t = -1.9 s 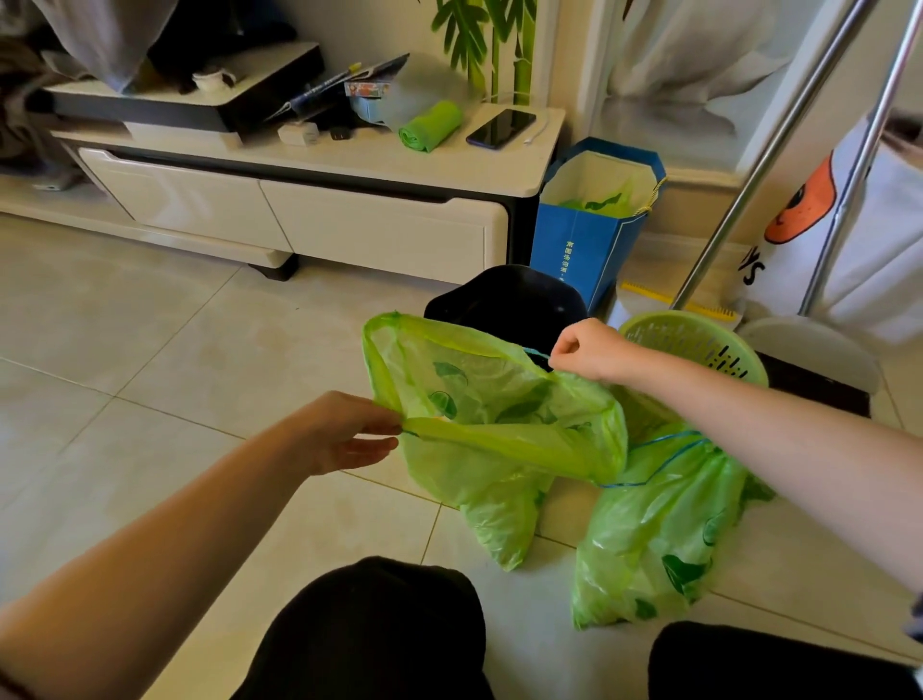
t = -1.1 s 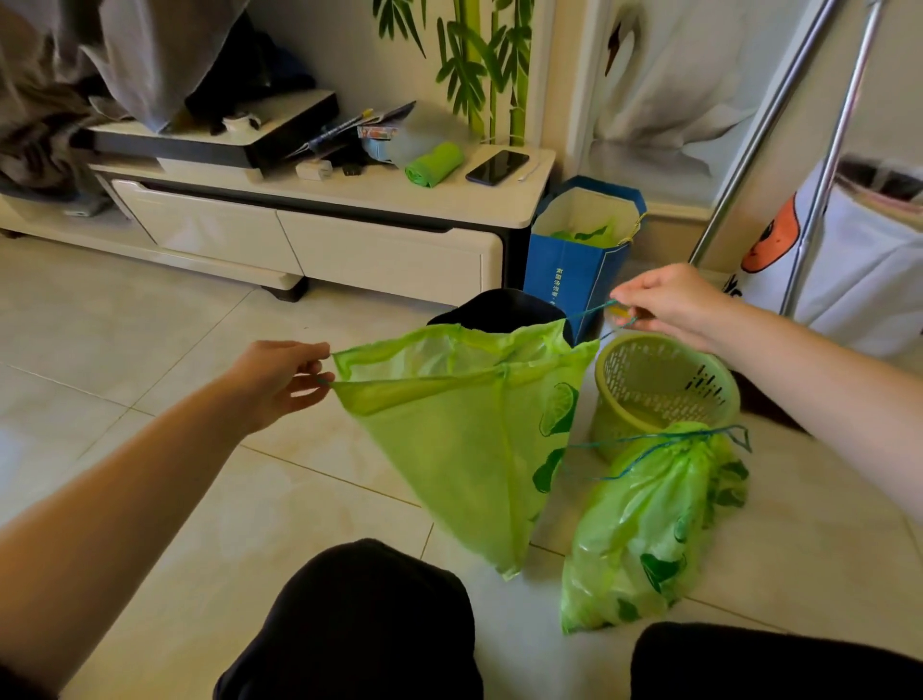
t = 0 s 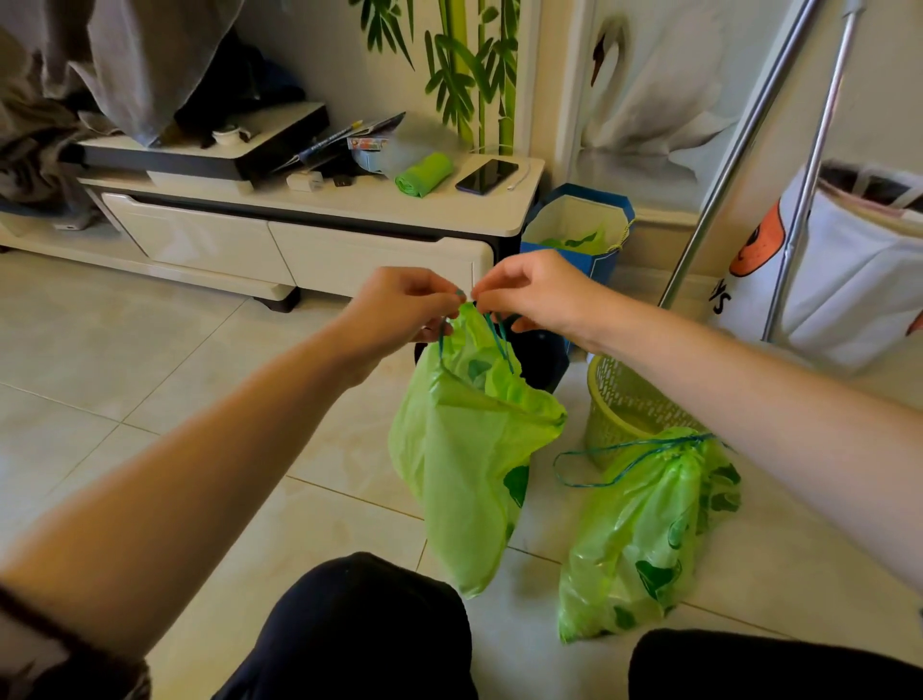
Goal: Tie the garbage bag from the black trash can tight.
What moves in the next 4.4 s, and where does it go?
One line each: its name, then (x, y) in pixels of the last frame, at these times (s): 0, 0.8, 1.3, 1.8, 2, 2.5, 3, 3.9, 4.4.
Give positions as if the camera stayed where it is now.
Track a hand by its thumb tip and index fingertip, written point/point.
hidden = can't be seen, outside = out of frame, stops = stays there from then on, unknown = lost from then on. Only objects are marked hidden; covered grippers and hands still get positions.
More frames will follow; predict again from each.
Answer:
green drawstring garbage bag: (470, 445) (491, 460) (490, 470) (473, 475) (481, 480) (479, 478) (475, 487) (475, 479) (478, 487)
left hand: (454, 304)/(461, 304) (479, 379)/(468, 328) (518, 387)/(504, 389) (506, 401)/(498, 386) (514, 391)/(494, 408) (473, 382)/(475, 393) (465, 384)/(470, 410) (469, 381)/(474, 377) (489, 401)/(491, 405)
right hand: (475, 297)/(470, 295) (479, 326)/(478, 338) (475, 263)/(469, 276) (489, 237)/(481, 253) (495, 231)/(488, 246) (531, 266)/(524, 258) (463, 378)/(463, 392) (492, 378)/(490, 386) (490, 363)/(484, 366)

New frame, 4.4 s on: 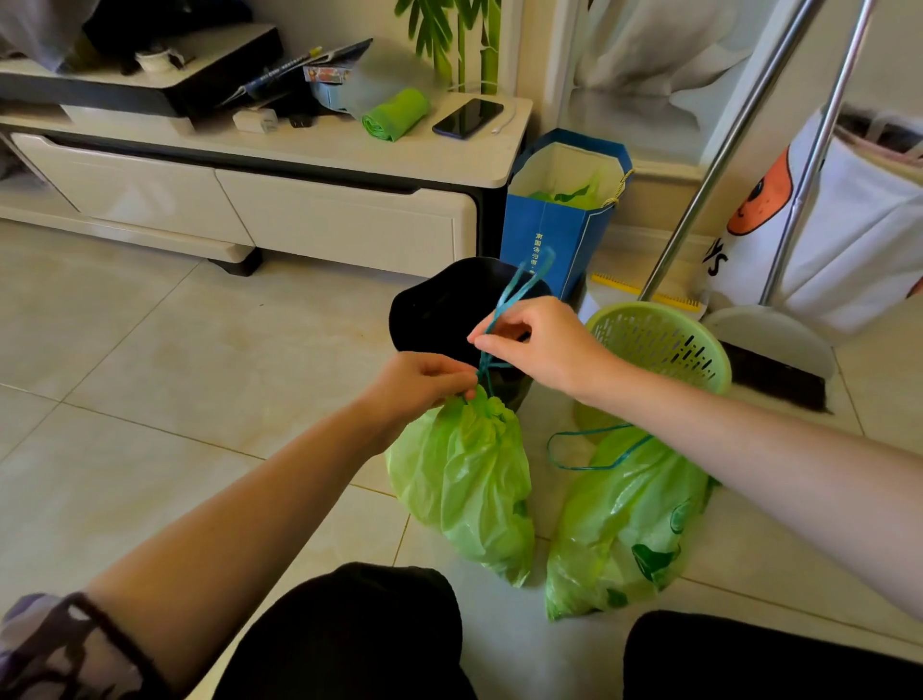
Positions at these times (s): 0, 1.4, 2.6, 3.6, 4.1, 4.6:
green drawstring garbage bag: (464, 479) (461, 489) (469, 473) (468, 473) (487, 486) (500, 493)
left hand: (475, 379)/(477, 383) (442, 376)/(431, 376) (441, 373)/(438, 374) (408, 368)/(405, 369) (518, 317)/(486, 332) (560, 313)/(531, 349)
right hand: (477, 336)/(469, 339) (458, 391)/(450, 395) (480, 322)/(508, 347) (528, 354)/(542, 363) (519, 295)/(521, 301) (553, 278)/(547, 278)

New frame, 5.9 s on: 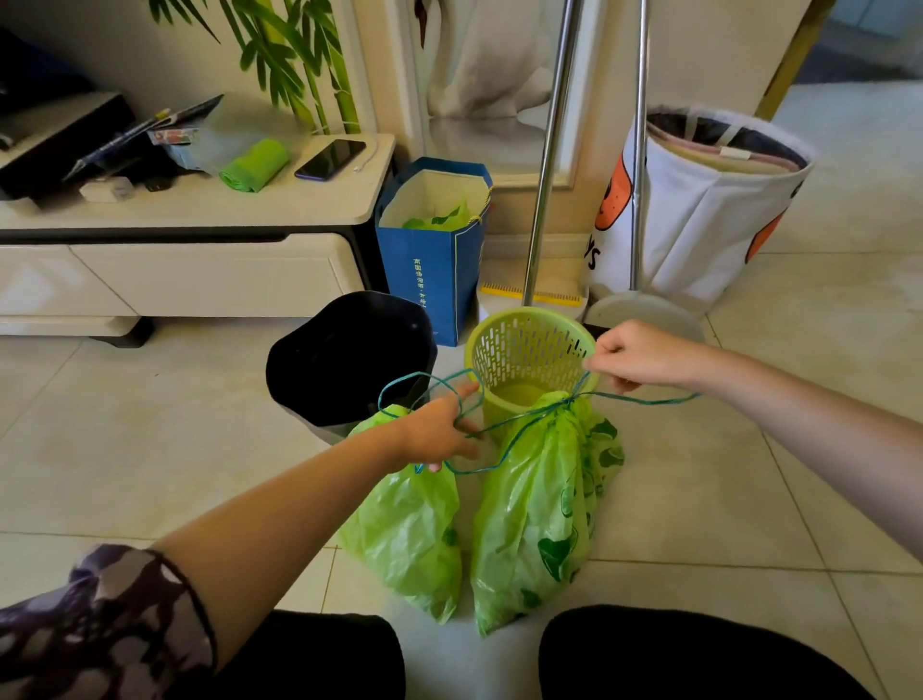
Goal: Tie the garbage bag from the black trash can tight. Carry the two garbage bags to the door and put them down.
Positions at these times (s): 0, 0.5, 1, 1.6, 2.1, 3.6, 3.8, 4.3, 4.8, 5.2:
green drawstring garbage bag: (404, 520) (390, 511) (378, 521) (398, 481) (405, 404) hidden hidden hidden hidden hidden
green drawstring garbage bag with lime print: (542, 505) (533, 505) (524, 508) (522, 485) (519, 442) hidden hidden hidden hidden hidden
left hand: (477, 453)/(482, 385) (487, 374)/(489, 386) (463, 336)/(478, 360) (460, 309)/(465, 323) (481, 288)/(463, 300) unknown
right hand: (584, 362)/(610, 376) (517, 344)/(521, 362) (491, 313)/(470, 330) (493, 258)/(489, 256) (479, 274)/(469, 284) unknown

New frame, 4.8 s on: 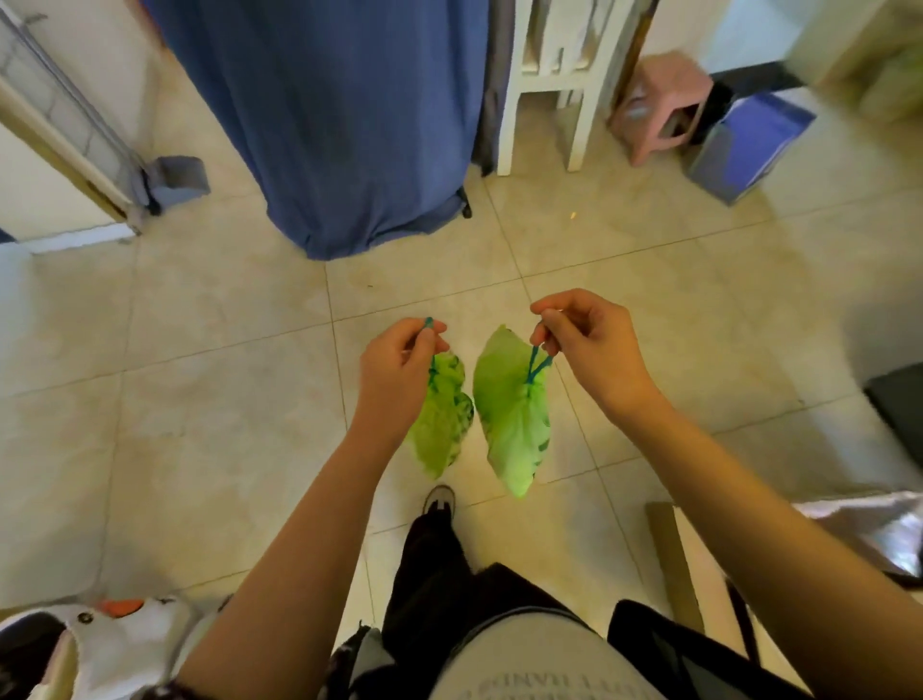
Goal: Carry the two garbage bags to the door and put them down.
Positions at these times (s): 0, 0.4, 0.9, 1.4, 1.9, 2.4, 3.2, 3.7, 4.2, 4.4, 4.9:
green drawstring garbage bag: (441, 413) (505, 273) (650, 198) (823, 139) outside outside outside outside outside outside outside
green drawstring garbage bag with lime print: (512, 410) (565, 283) (719, 222) (904, 153) outside outside outside outside outside outside outside
left hand: (423, 329)/(441, 327) (531, 212)/(540, 216) (696, 148)/(702, 153) (860, 94)/(857, 101) outside outside outside outside outside outside outside
right hand: (551, 315)/(534, 313) (655, 222)/(641, 209) (795, 173)/(781, 168) outside outside outside outside outside outside outside outside

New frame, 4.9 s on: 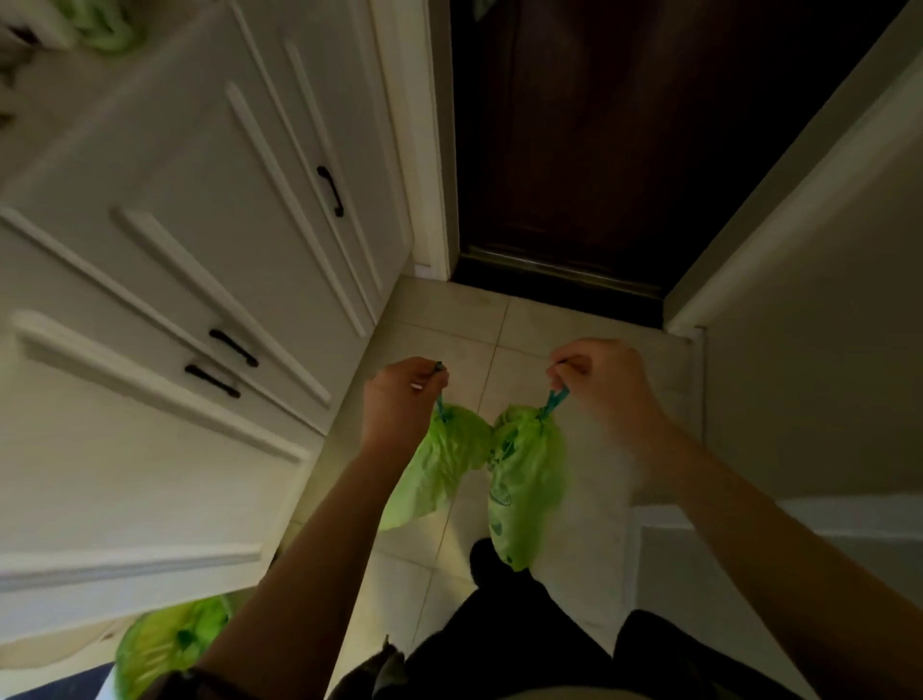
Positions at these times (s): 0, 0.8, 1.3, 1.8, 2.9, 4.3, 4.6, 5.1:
green drawstring garbage bag: (438, 460) (453, 209) (462, 172) (468, 179) (440, 208) stops
green drawstring garbage bag with lime print: (525, 482) (490, 213) (493, 150) (496, 159) (480, 191) (464, 192) (468, 195) (476, 189)
left hand: (441, 370)/(444, 370) (452, 180)/(456, 190) (445, 154)/(445, 156) (440, 164)/(436, 167) (440, 206)/(438, 208) (433, 200)/(433, 201) stops
right hand: (569, 368)/(552, 363) (515, 152)/(507, 155) (502, 114)/(495, 118) (492, 126)/(487, 129) (465, 178)/(452, 175) (464, 168)/(464, 170) (483, 174)/(482, 176) (471, 169)/(470, 171)

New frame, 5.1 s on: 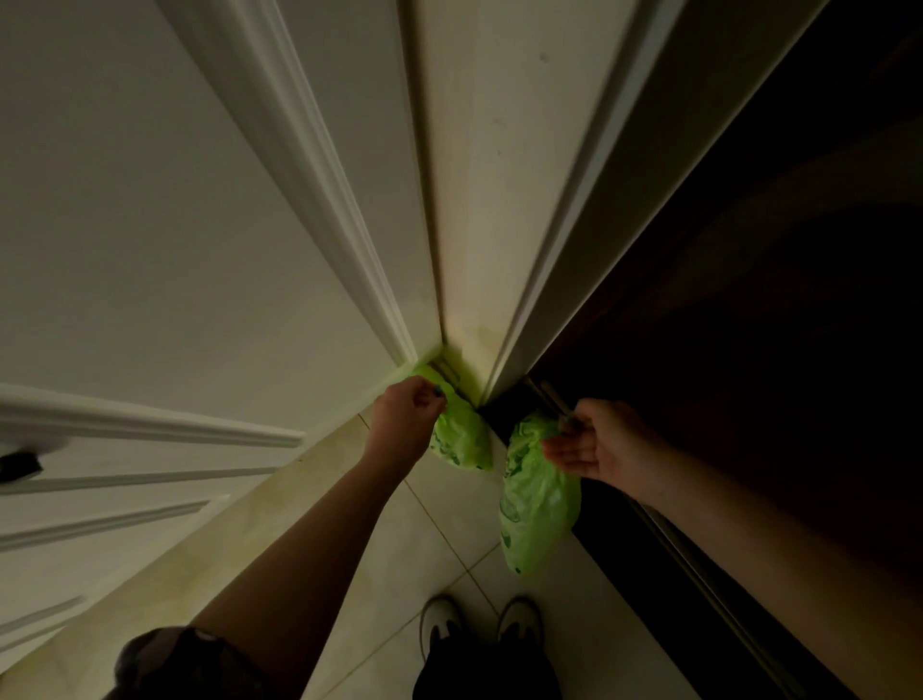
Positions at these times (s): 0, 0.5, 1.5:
green drawstring garbage bag with lime print: (538, 491) (499, 451) (491, 447)
right hand: (570, 415)/(557, 431) (555, 373)/(541, 380) (530, 376)/(526, 394)

